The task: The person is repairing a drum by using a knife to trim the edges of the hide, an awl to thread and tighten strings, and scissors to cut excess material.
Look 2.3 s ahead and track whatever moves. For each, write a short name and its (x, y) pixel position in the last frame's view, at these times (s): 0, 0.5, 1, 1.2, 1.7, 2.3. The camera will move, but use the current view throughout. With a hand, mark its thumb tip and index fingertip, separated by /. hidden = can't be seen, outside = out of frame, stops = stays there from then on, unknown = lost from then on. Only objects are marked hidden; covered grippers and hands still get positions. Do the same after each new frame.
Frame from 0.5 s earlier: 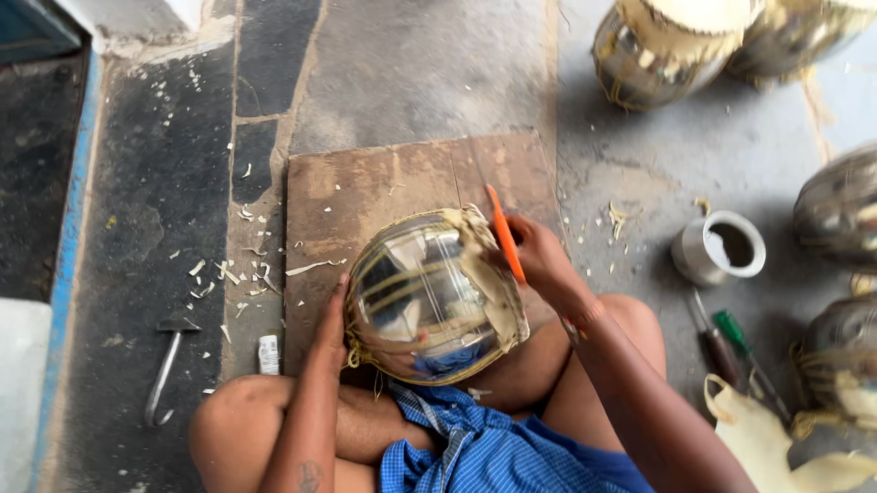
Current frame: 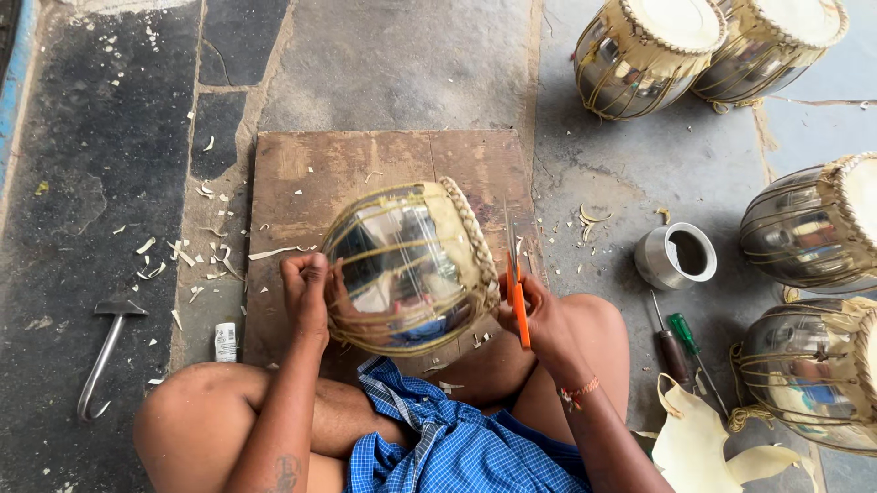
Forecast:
metal drum with hide head: (408, 270) (417, 275) (387, 255) (361, 260) (354, 277) (395, 197)
orange-handled scissors: (515, 283) (510, 288) (680, 303) (641, 341) (668, 340) (668, 340)
left hand: (313, 259)/(312, 263) (392, 252)/(379, 238) (398, 224)/(382, 188) (316, 216)/(307, 187) (293, 240)/(286, 211) (313, 235)/(306, 199)
right hand: (498, 309)/(501, 287) (488, 316)/(493, 287) (649, 330)/(661, 327) (624, 357)/(650, 350) (493, 287)/(500, 261) (430, 130)/(429, 112)

